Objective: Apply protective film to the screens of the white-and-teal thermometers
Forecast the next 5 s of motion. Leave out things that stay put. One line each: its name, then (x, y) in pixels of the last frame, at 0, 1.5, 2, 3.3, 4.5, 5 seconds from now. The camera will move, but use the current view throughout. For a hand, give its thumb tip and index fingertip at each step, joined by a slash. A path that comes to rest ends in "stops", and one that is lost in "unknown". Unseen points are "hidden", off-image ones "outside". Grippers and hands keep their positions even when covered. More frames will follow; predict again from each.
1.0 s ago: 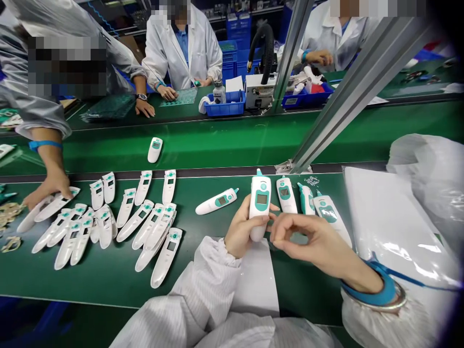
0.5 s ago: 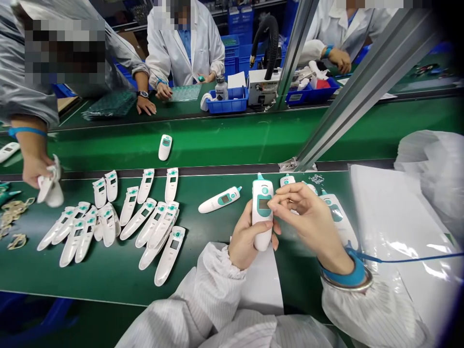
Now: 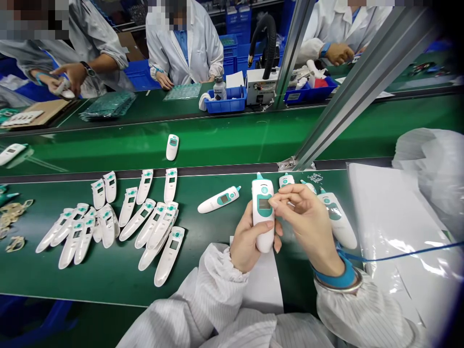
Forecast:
white-and-teal thermometer: (263, 213) (260, 210) (259, 209) (259, 206) (258, 209) (242, 198)
left hand: (277, 220)/(271, 204) (275, 219)/(267, 206) (276, 218)/(264, 196) (262, 206)/(261, 196) (246, 194)/(272, 207) (231, 185)/(258, 199)
right hand: (272, 200)/(280, 193) (272, 200)/(281, 193) (269, 198)/(281, 193) (269, 199)/(280, 195) (257, 190)/(248, 183) (258, 161)/(249, 165)

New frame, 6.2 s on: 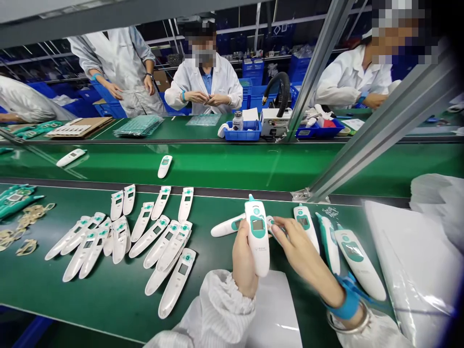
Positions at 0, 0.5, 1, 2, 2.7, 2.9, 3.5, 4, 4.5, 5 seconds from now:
white-and-teal thermometer: (257, 236) (289, 204) (292, 221) stops
white-and-teal thermometer: (274, 228) (288, 241) (276, 222) (262, 261) (260, 263) (262, 262) (261, 262) (258, 257) (269, 256) (272, 257)
white-and-teal thermometer: (306, 227) (306, 227) (321, 231) (325, 244) stops
left hand: (248, 220)/(262, 221) (273, 236)/(272, 224) (283, 237)/(270, 210) (275, 277)/(265, 256) (274, 275)/(264, 260) (275, 275)/(265, 260) (273, 273)/(264, 259) (271, 267)/(265, 254) (256, 219)/(270, 230) (254, 219)/(281, 228)
right hand: (272, 228)/(269, 222) (281, 207)/(284, 196) (289, 224)/(294, 211) (284, 276)/(284, 258) (274, 277)/(271, 276) (273, 276)/(272, 277) (274, 277)/(272, 279) (276, 289)/(277, 292) (275, 247)/(280, 238) (277, 243)/(283, 234)

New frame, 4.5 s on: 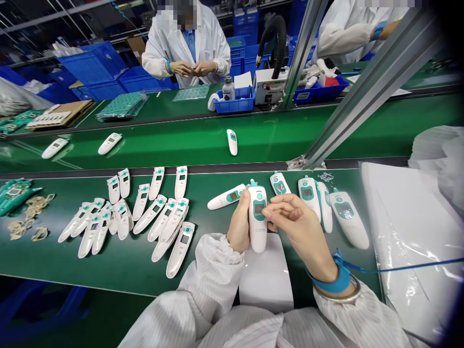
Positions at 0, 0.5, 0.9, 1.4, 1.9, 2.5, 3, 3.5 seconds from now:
left hand: (247, 188)/(262, 197) (245, 188)/(272, 194) (247, 189)/(270, 192) (248, 189)/(270, 192) (249, 190)/(266, 185) (259, 199)/(260, 182) (266, 211)/(255, 182) (264, 210)/(260, 183)
right hand: (265, 210)/(271, 203) (267, 206)/(274, 198) (266, 207)/(272, 199) (266, 208)/(270, 199) (266, 208)/(271, 199) (267, 207)/(273, 199) (268, 205)/(277, 196) (278, 202)/(284, 196)

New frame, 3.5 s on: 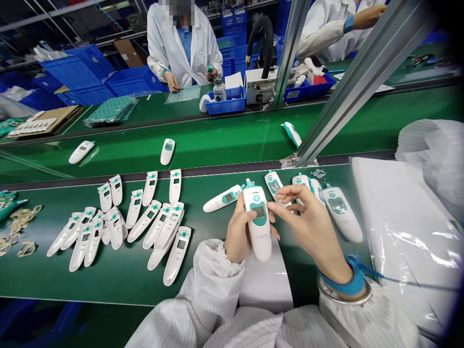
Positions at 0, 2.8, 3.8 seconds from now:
white-and-teal thermometer: (257, 221) (217, 183) (210, 189)
white-and-teal thermometer: (292, 134) hidden (229, 240)
left hand: (258, 211)/(254, 184) (222, 181)/(220, 174) (245, 238)/(237, 222)

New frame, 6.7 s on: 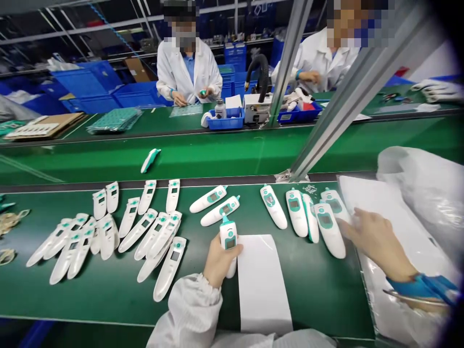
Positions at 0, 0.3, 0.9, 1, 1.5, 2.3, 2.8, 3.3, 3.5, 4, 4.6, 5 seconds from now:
white-and-teal thermometer: (229, 246) (231, 245) (240, 235) (240, 235) (237, 234) (234, 231) (234, 232) (231, 233) (227, 228) (235, 227) (237, 226) (219, 215)
left hand: (244, 245)/(237, 238) (248, 245)/(240, 239) (259, 241)/(248, 238) (258, 241)/(250, 238) (253, 239)/(244, 236) (250, 238)/(242, 234) (249, 239)/(243, 234) (246, 236)/(240, 231) (242, 224)/(235, 220) (225, 200)/(242, 210) (227, 202)/(241, 209) (233, 200)/(222, 195)
right hand: (340, 216)/(353, 209) (268, 246)/(266, 239) (253, 245)/(258, 250) (253, 245)/(259, 249) (255, 245)/(255, 245) (257, 248)/(259, 239) (254, 245)/(252, 244) (251, 257)/(248, 258) (251, 240)/(254, 239) (240, 217)/(249, 210) (243, 213)/(249, 206) (233, 196)/(239, 190)

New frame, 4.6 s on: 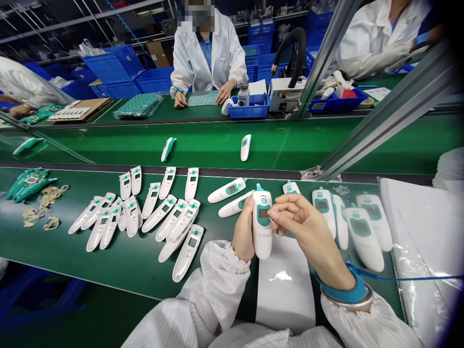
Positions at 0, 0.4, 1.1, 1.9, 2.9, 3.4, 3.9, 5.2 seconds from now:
white-and-teal thermometer: (262, 222) (242, 208) (216, 218) (197, 225) (130, 210) (107, 239) (145, 259) (262, 220)
white-and-teal thermometer: (246, 147) (246, 147) (262, 153) hidden hidden hidden hidden hidden
white-and-teal thermometer: (168, 149) (168, 149) (168, 149) (168, 149) (168, 149) (206, 156) (168, 203) (190, 212)
pile of white thermometer shells: (149, 216) (149, 216) (149, 216) (149, 216) (101, 212) (108, 213) stops
left hand: (253, 195)/(267, 205) (260, 194)/(246, 187) (228, 203)/(216, 200) (206, 219)/(195, 205) (137, 196)/(129, 195) (112, 218)/(107, 223) (152, 238)/(146, 236) (247, 187)/(258, 196)
right hand: (272, 209)/(278, 202) (259, 189)/(264, 184) (256, 154)/(257, 155) (212, 201)/(208, 184) (149, 199)/(140, 195) (197, 145)/(215, 138) (171, 195)/(183, 198) (273, 213)/(275, 217)

